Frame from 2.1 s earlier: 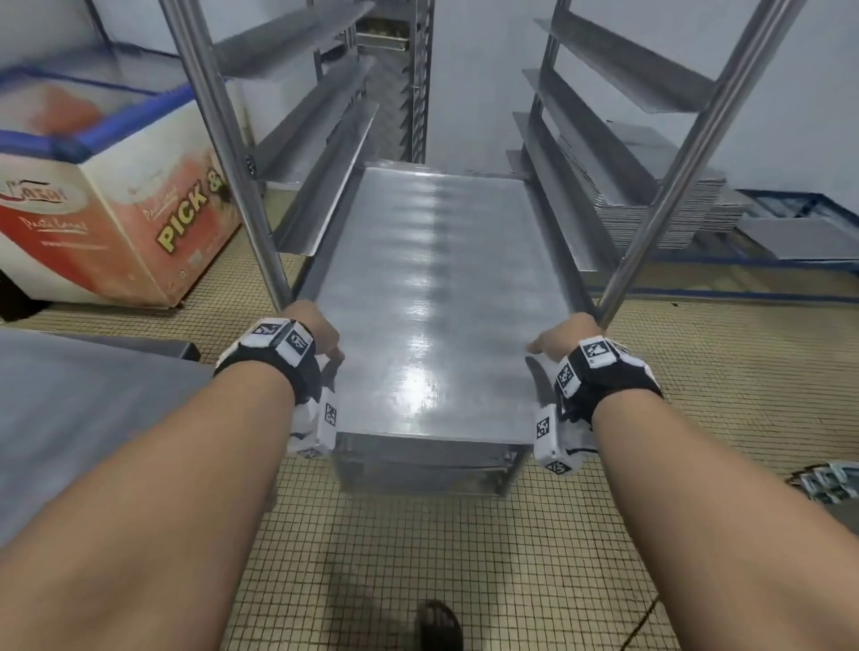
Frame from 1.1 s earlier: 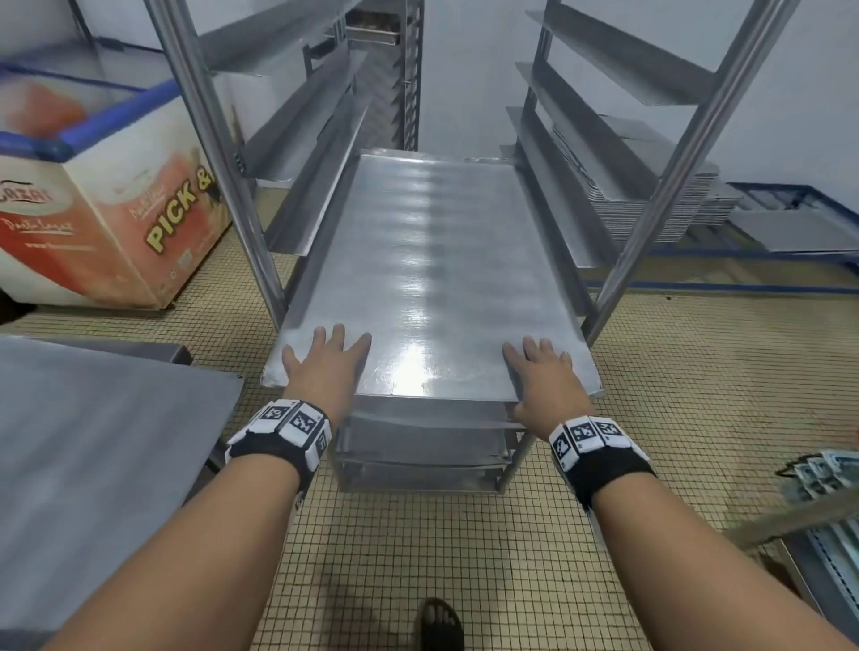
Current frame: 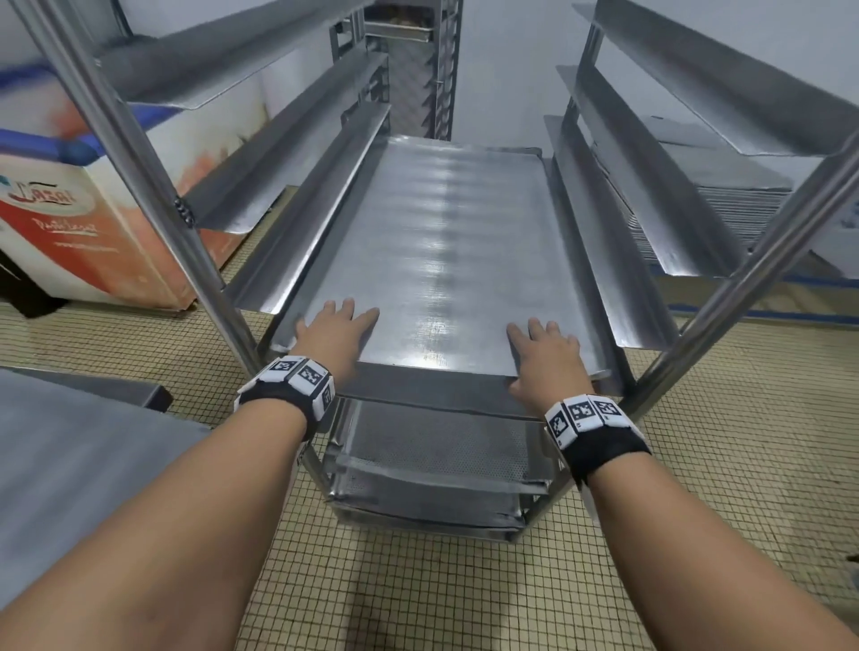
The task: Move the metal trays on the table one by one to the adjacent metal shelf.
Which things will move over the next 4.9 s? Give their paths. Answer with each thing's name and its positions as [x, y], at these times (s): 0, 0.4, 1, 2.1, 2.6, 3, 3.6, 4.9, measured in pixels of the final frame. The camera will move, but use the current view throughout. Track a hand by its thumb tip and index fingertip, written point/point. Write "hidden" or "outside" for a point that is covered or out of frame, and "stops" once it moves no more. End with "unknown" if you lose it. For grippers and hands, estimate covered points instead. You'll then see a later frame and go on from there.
flat metal baking tray: [454, 242] [440, 263] [372, 325] stops
left hand: [336, 360]/[372, 313] [330, 405]/[339, 340] outside outside unknown
right hand: [511, 381]/[513, 330] [498, 393]/[510, 360] outside/[134, 620] outside unknown

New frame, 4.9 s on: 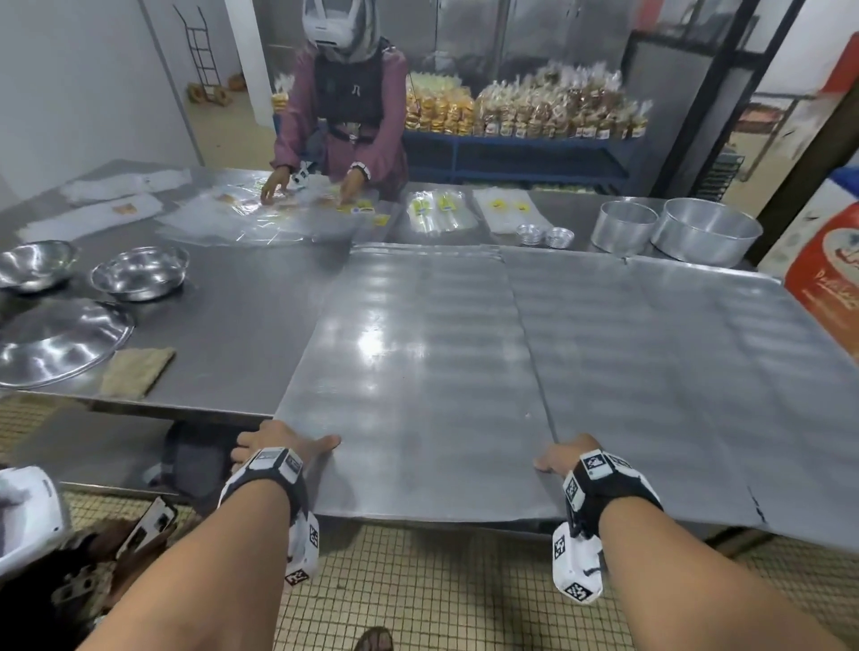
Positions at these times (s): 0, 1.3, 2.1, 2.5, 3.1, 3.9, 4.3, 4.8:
flat metal baking tray: [427, 362] [428, 366] [510, 443] [505, 447] [500, 465] [556, 438] [693, 625] hidden
left hand: [339, 439]/[267, 439] [351, 443]/[290, 451] [396, 506]/[351, 515] [391, 506]/[357, 518] [380, 475]/[354, 484] [454, 403]/[437, 403] [547, 457]/[530, 445] outside/[772, 600]
right hand: [545, 468]/[568, 466] [539, 462]/[560, 466] [627, 557]/[648, 558] [592, 534]/[634, 555] [612, 526]/[653, 557] [693, 574]/[724, 627] outside unknown

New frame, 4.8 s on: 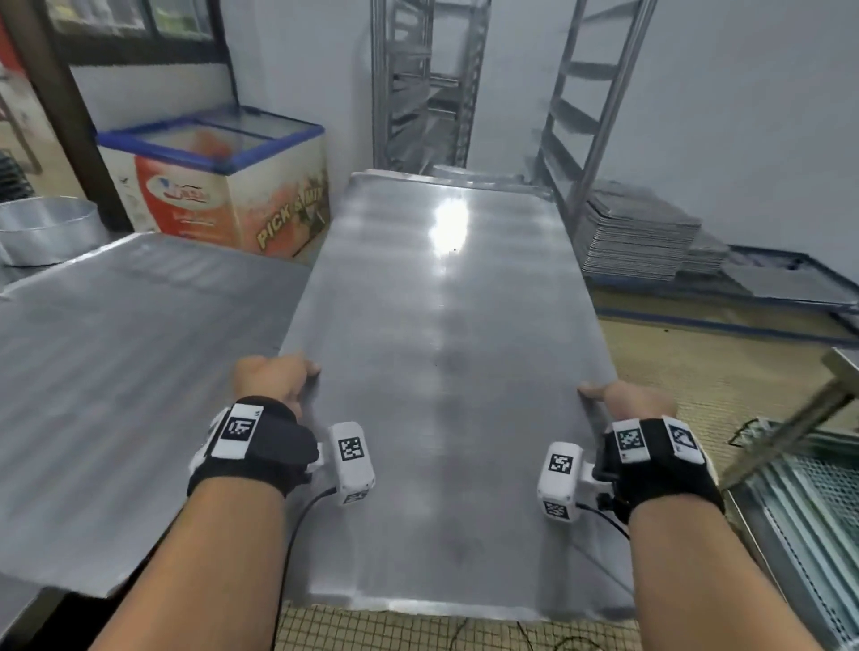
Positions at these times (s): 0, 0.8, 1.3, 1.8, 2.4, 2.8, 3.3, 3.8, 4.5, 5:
flat metal baking tray: [450, 349] [461, 289] [472, 245] [479, 221] [479, 214] [477, 204] [476, 196] [478, 188] [484, 172] [487, 169]
left hand: [315, 367]/[288, 359] [368, 287]/[355, 289] [394, 246]/[374, 247] [404, 218]/[390, 222] [408, 199]/[395, 205] [434, 182]/[415, 188] [426, 259]/[439, 222] [426, 238]/[442, 211] [436, 210]/[449, 189] [437, 206]/[449, 184]
right hand: [581, 384]/[607, 402] [551, 311]/[566, 318] [550, 254]/[557, 261] [556, 225]/[557, 225] [551, 216]/[554, 221] [537, 208]/[559, 218] [500, 266]/[507, 229] [510, 248]/[506, 224] [511, 217]/[511, 208] [513, 211]/[511, 203]

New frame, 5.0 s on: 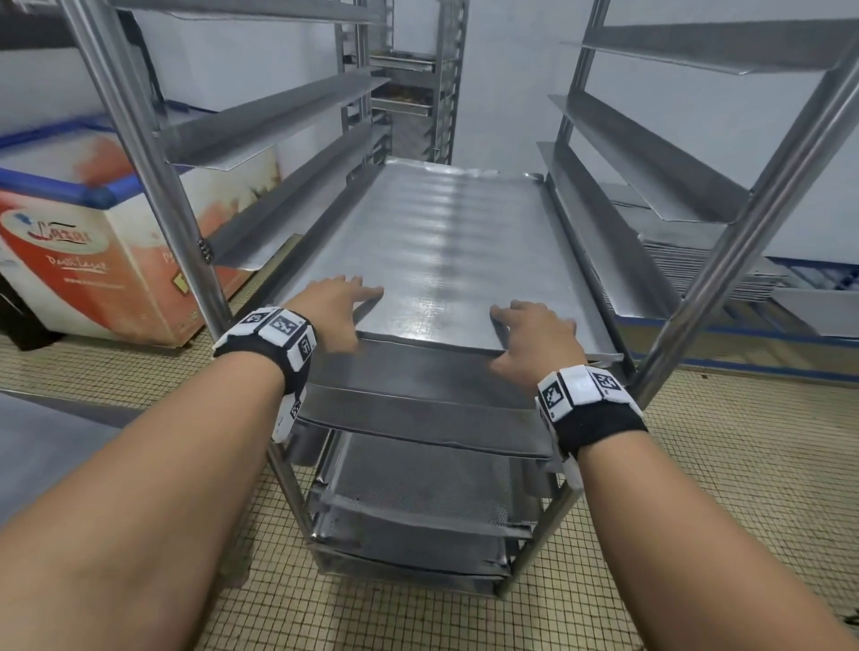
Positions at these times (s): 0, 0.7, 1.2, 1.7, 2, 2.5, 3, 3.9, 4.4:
flat metal baking tray: [456, 244] [432, 251] [432, 251] hidden hidden hidden hidden hidden hidden
left hand: [347, 344]/[379, 285] [271, 433]/[278, 390] outside outside unknown
right hand: [508, 364]/[504, 343] [451, 422]/[475, 351] outside outside outside outside outside [192, 624]/[253, 591] [186, 518]/[247, 490]

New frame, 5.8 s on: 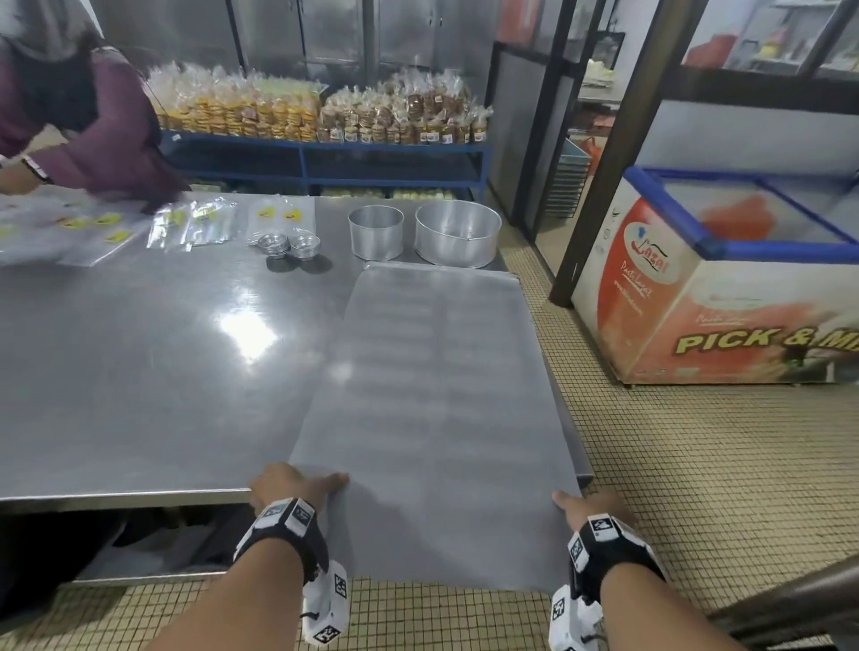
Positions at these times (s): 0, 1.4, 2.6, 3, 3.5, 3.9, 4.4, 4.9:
flat metal baking tray: [440, 403] [339, 474] [342, 499] [354, 484] [269, 562] outside outside outside
left hand: [358, 471]/[301, 494] [219, 575]/[178, 611] [213, 539]/[187, 556] [232, 502]/[212, 512] unknown
right hand: [558, 495]/[573, 512] [474, 567]/[485, 563] [449, 565]/[481, 577] [463, 556]/[492, 572] unknown

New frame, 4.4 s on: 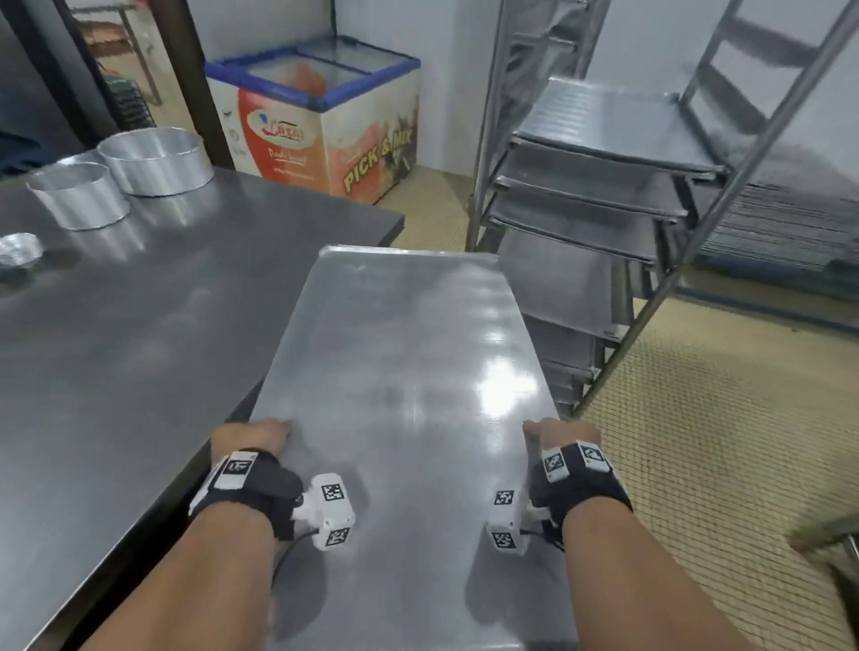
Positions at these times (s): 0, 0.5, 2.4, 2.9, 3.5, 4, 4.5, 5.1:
flat metal baking tray: [409, 416] [541, 386] hidden hidden [641, 80] [635, 77] [637, 74] [645, 55]
left hand: [286, 425]/[264, 437] [392, 369]/[373, 370] unknown
right hand: [533, 419]/[539, 414] [690, 451]/[703, 464] unknown

